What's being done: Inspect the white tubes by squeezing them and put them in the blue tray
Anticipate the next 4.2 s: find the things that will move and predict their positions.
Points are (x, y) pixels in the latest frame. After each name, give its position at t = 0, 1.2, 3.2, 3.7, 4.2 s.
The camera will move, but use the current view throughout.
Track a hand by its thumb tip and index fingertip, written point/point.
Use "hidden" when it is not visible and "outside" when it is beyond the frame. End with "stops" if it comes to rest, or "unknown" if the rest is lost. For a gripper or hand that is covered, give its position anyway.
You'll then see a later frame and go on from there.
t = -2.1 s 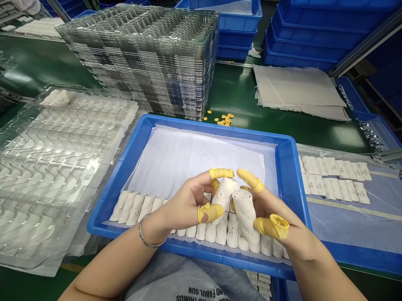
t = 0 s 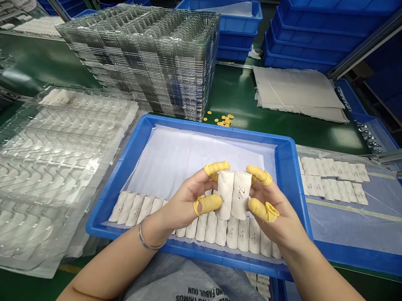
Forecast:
white tube with black lettering: (224, 195) (223, 195) hidden hidden (69, 98)
white tube with black lettering: (241, 196) (238, 197) hidden hidden (79, 99)
left hand: (223, 202)/(231, 167) (225, 207)/(231, 168) (77, 90)/(70, 87) unknown
right hand: (248, 198)/(247, 168) (238, 204)/(243, 170) unknown

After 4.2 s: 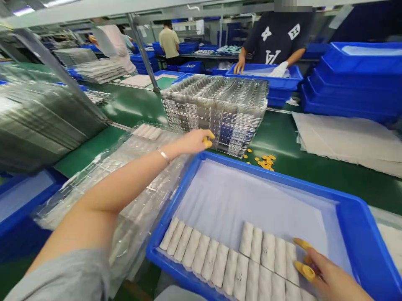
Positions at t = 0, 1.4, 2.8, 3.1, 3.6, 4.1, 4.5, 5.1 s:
white tube with black lettering: (280, 257) (286, 250) (281, 254) (281, 256) (281, 254) (280, 252) (280, 252) (284, 254)
white tube with black lettering: (292, 262) (347, 281) (330, 269) (336, 270) (333, 268) (313, 256) (312, 264) (322, 271)
left hand: (209, 148)/(212, 142) (326, 289)/(306, 231) (306, 282)/(301, 228) (306, 284)/(302, 229) (306, 283)/(301, 230) (305, 280)/(298, 234) (304, 280)/(298, 231) (306, 277)/(300, 225)
right hand: (299, 266)/(291, 253) (366, 294)/(330, 240) (340, 286)/(323, 228) (323, 287)/(317, 244) (329, 279)/(326, 237) (310, 262)/(311, 236) (302, 263)/(292, 253) (332, 272)/(314, 233)

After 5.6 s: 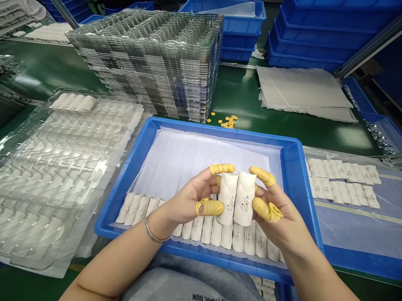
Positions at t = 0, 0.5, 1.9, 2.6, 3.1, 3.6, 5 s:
white tube with black lettering: (227, 199) (227, 197) (228, 193) (216, 197) (222, 202) (212, 209) (226, 197)
white tube with black lettering: (244, 199) (245, 200) (244, 196) (237, 203) (240, 204) (237, 200) (245, 201)
left hand: (226, 211)/(233, 170) (226, 206)/(234, 169) (225, 198)/(231, 166) (211, 204)/(219, 169) (223, 216)/(230, 176) (211, 220)/(222, 181) (223, 205)/(232, 169)
right hand: (255, 197)/(250, 170) (254, 198)/(248, 169) (253, 194)/(250, 169) (241, 205)/(243, 177) (245, 208)/(247, 175) (241, 207)/(241, 176) (254, 203)/(247, 171)

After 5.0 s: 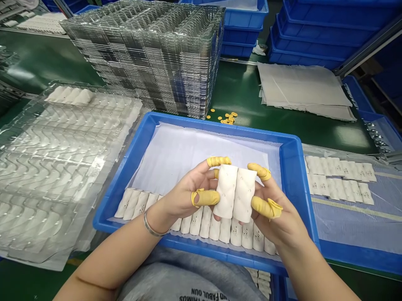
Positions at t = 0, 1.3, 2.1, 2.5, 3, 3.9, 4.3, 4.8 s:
white tube with black lettering: (225, 191) (226, 194) (225, 192) (226, 188) (228, 195) (218, 174) (219, 182) (225, 191)
white tube with black lettering: (244, 195) (242, 195) (242, 192) (248, 194) (250, 201) (260, 180) (237, 182) (241, 191)
left hand: (223, 199)/(232, 163) (227, 198)/(235, 166) (226, 197)/(233, 164) (231, 202)/(239, 181) (232, 204)/(245, 184) (223, 184)/(217, 167) (234, 199)/(230, 177) (232, 201)/(227, 161)
right hand: (253, 197)/(247, 165) (250, 196)/(245, 165) (244, 196)/(246, 164) (237, 200)/(241, 179) (237, 203)/(238, 187) (259, 187)/(270, 173) (231, 196)/(236, 176) (233, 208)/(252, 164)

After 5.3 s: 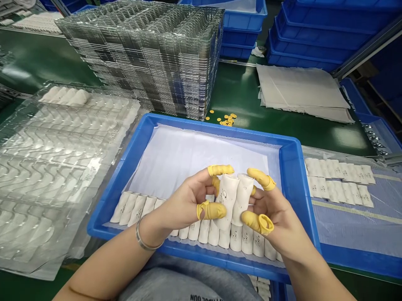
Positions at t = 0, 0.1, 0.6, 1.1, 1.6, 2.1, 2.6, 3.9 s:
left hand: (227, 214)/(234, 171) (227, 213)/(233, 170) (227, 211)/(234, 172) (225, 203)/(232, 165) (223, 204)/(232, 166) (226, 212)/(234, 169) (224, 203)/(233, 167) (223, 204)/(231, 168)
right hand: (239, 217)/(250, 170) (243, 213)/(250, 170) (247, 208)/(251, 172) (256, 204)/(256, 170) (257, 203)/(257, 170) (252, 207)/(253, 172) (256, 202)/(255, 171) (254, 200)/(251, 171)

